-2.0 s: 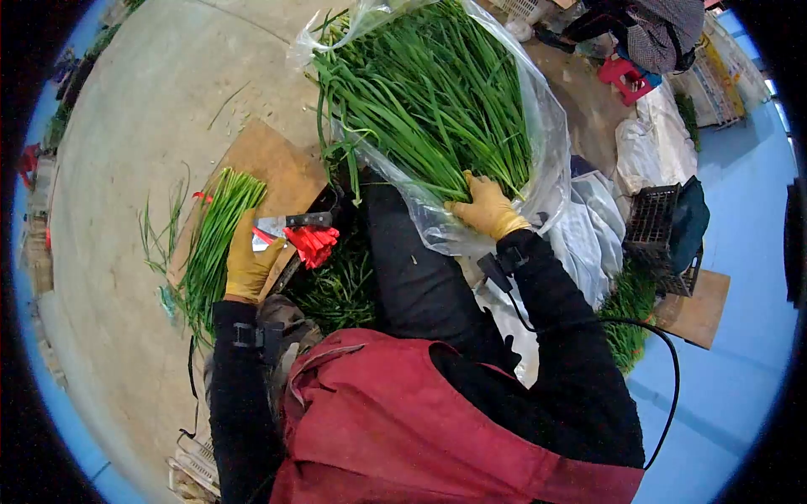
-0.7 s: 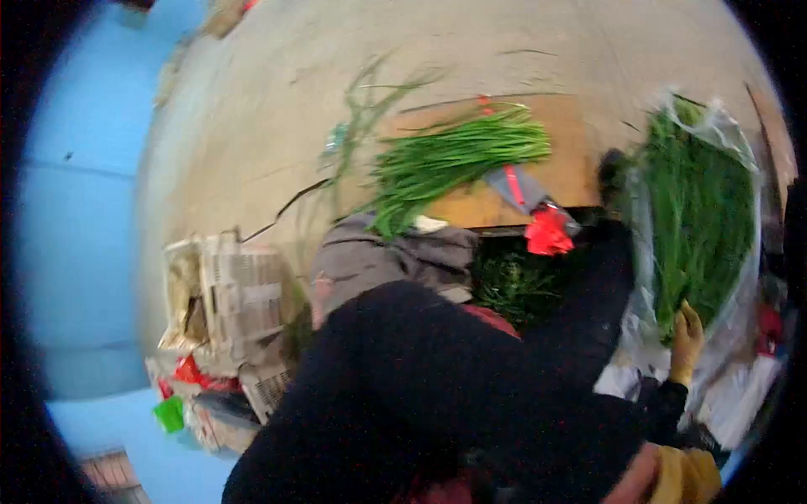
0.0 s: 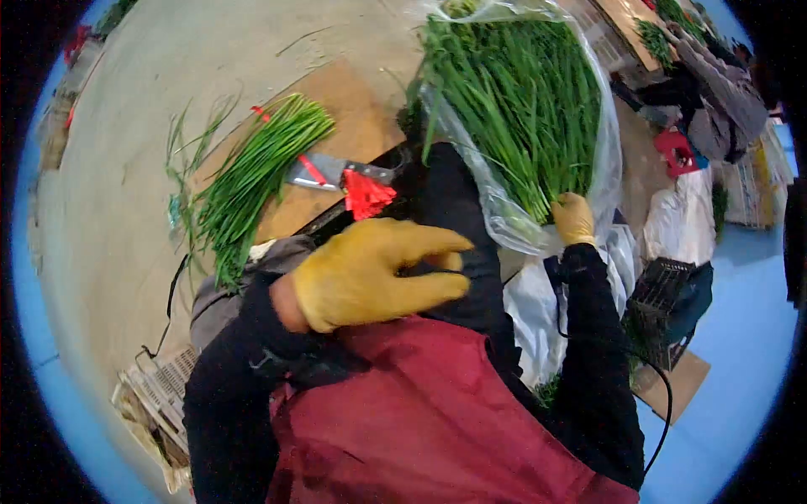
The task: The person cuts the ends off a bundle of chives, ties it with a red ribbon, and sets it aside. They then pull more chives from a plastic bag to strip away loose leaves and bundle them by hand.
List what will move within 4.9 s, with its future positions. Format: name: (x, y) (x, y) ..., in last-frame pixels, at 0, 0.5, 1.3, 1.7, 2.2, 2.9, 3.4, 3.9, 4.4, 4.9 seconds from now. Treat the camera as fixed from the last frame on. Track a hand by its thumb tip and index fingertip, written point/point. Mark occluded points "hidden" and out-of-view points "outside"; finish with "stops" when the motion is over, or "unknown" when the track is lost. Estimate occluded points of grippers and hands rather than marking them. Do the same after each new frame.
bunch of long green chives: (504, 145) (490, 126) (465, 127) (510, 114) (504, 148) (496, 142) (513, 136) (523, 135) (491, 143) (528, 134)
left hand: (447, 292)/(457, 252) (399, 283)/(410, 255) (418, 279)/(425, 253) (407, 280)/(416, 254) (438, 260)/(441, 242) (489, 236)/(485, 224) (506, 241)/(529, 203) (502, 245)/(511, 219) (492, 234)/(494, 224) (500, 238)/(503, 219)
right hand: (555, 203)/(563, 199) (510, 203)/(519, 188) (497, 215)/(515, 189) (552, 186)/(549, 172) (528, 211)/(531, 202) (501, 221)/(508, 196) (529, 206)/(520, 190) (541, 196)/(535, 180) (500, 220)/(513, 192) (542, 207)/(536, 190)

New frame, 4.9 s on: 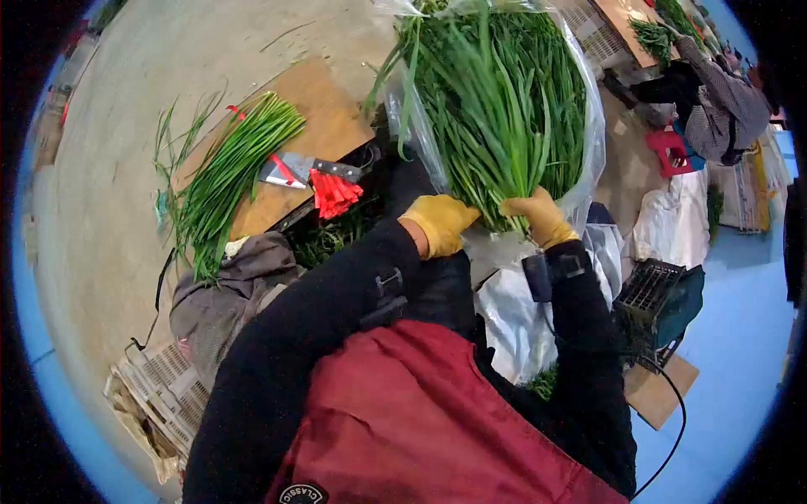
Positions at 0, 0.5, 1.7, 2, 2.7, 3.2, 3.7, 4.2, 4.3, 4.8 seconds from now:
bunch of long green chives: (494, 132) (499, 127) (494, 139) (529, 107) (402, 113) (270, 190) (211, 234) (180, 278) (155, 325) (141, 395)
left hand: (460, 239)/(466, 220) (461, 242)/(472, 216) (479, 220)/(476, 211) (469, 207)/(464, 199) (401, 202)/(427, 140) (184, 222)/(280, 140) (133, 256)/(163, 189) (161, 335)/(162, 323) (177, 328)/(174, 323) (209, 413)/(200, 392)
right hand: (507, 208)/(502, 190) (511, 201)/(506, 182) (507, 219)/(500, 215) (564, 237)/(550, 214) (473, 287)/(471, 234) (405, 318)/(394, 263) (369, 312)/(360, 284) (331, 313)/(305, 260) (347, 301)/(322, 251) (240, 362)/(192, 315)

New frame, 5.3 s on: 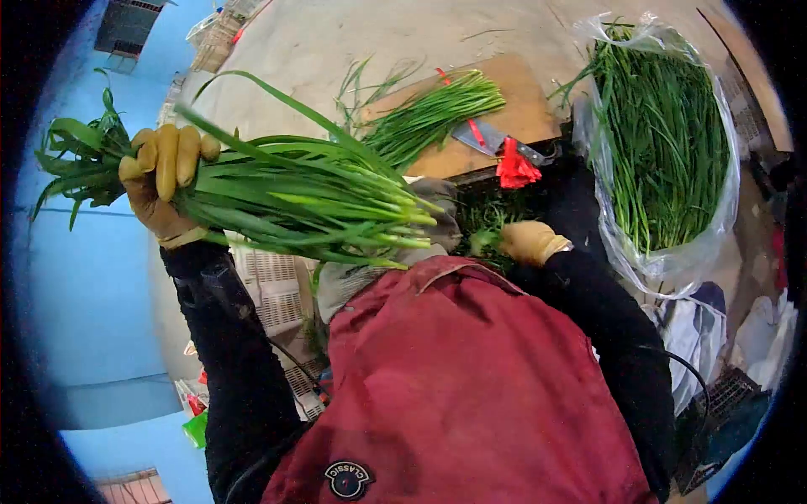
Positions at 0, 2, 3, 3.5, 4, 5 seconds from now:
bunch of long green chives: (265, 189) (273, 164) (279, 135) (278, 137) (283, 138) (285, 152)
left hand: (131, 160)/(146, 173) (137, 148)/(157, 142) (141, 130)/(158, 111) (148, 124)/(164, 108) (153, 127)/(168, 113) (161, 144)/(181, 131)
right hand: (498, 251)/(496, 238) (465, 195)/(462, 188) (416, 215)/(387, 205) (473, 249)/(472, 237) (435, 214)/(428, 201) (479, 238)/(484, 234)

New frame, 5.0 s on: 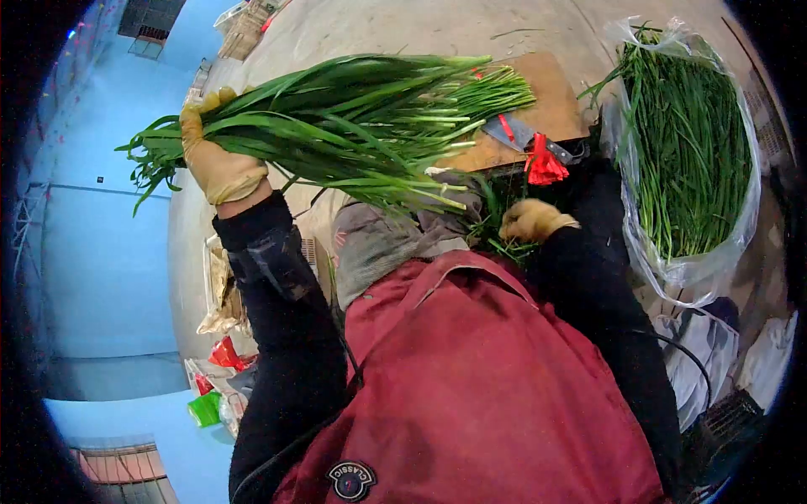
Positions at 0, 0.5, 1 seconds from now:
bunch of long green chives: (315, 129) (329, 158) (320, 184)
left hand: (186, 113)/(208, 100) (197, 130)/(214, 130) (205, 149)/(216, 155)
right hand: (505, 231)/(509, 229) (450, 154)/(429, 144) (502, 202)/(503, 202)

